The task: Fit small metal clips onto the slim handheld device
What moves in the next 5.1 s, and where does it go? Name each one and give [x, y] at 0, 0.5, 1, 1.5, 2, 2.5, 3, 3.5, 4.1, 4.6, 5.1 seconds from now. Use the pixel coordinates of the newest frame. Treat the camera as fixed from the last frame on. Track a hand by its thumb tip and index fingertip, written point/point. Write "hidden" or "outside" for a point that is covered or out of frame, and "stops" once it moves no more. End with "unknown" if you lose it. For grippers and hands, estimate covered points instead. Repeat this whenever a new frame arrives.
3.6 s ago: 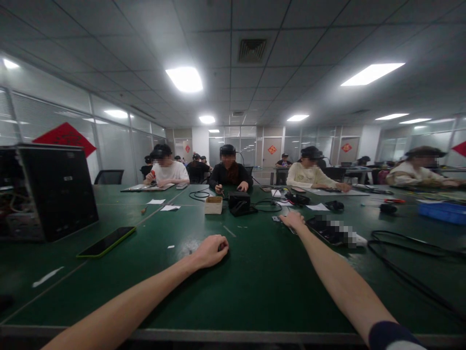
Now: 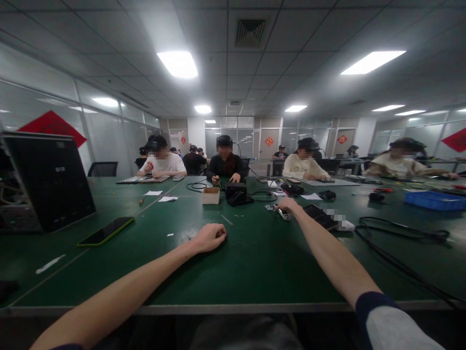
slim white handheld device with black face: [284, 214] [284, 214] [282, 209] [282, 206] [284, 208] [286, 210] [285, 211] [280, 208] [241, 244] [235, 250] [235, 248]
right hand: [274, 209]/[282, 206] [275, 209]/[282, 204] [279, 211]/[282, 206] [280, 209]/[283, 206] [280, 203]/[281, 208] [278, 203]/[280, 208] [277, 206]/[278, 209] [268, 203]/[271, 207] [231, 239]/[238, 237] [223, 236]/[231, 227] [266, 209]/[274, 201]

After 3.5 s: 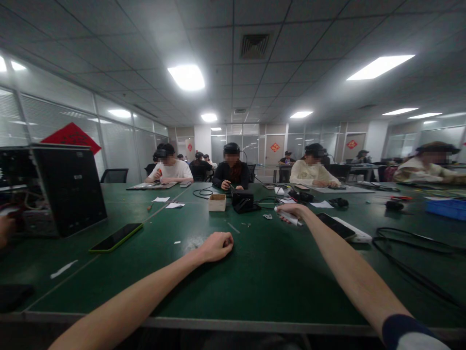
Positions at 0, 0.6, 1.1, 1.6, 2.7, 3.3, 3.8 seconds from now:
slim white handheld device with black face: [289, 217] [249, 254] [243, 261] stops
left hand: [232, 246]/[233, 247] [234, 236]/[232, 238] [230, 241]/[231, 244] [232, 241]/[233, 244] stops
right hand: [276, 211]/[280, 215] [238, 248]/[246, 247] [231, 244]/[239, 235] [274, 217]/[282, 208] [268, 209]/[273, 212] [257, 215]/[258, 214] [247, 230]/[244, 223]

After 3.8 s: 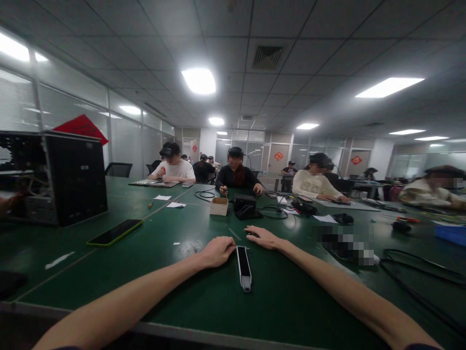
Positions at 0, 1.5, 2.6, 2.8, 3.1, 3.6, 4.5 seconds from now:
right hand: [248, 237]/[245, 230] [265, 237]/[260, 235] [267, 237]/[264, 239] [262, 239]/[257, 240] [253, 248]/[248, 249] [251, 249]/[247, 247] [250, 243]/[242, 242]

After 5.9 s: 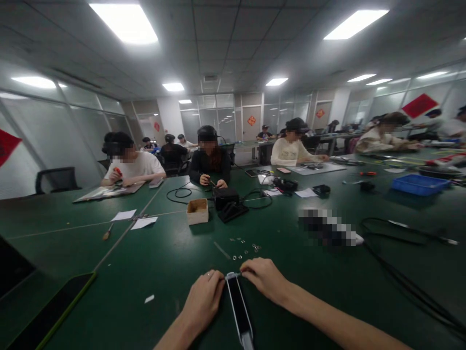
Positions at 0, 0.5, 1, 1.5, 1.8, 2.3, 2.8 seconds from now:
right hand: [245, 273]/[241, 274] [244, 272]/[243, 273] [243, 276]/[242, 276] [240, 274]/[237, 273] [255, 249]/[253, 235] [283, 232]/[293, 221] [289, 233]/[303, 224]

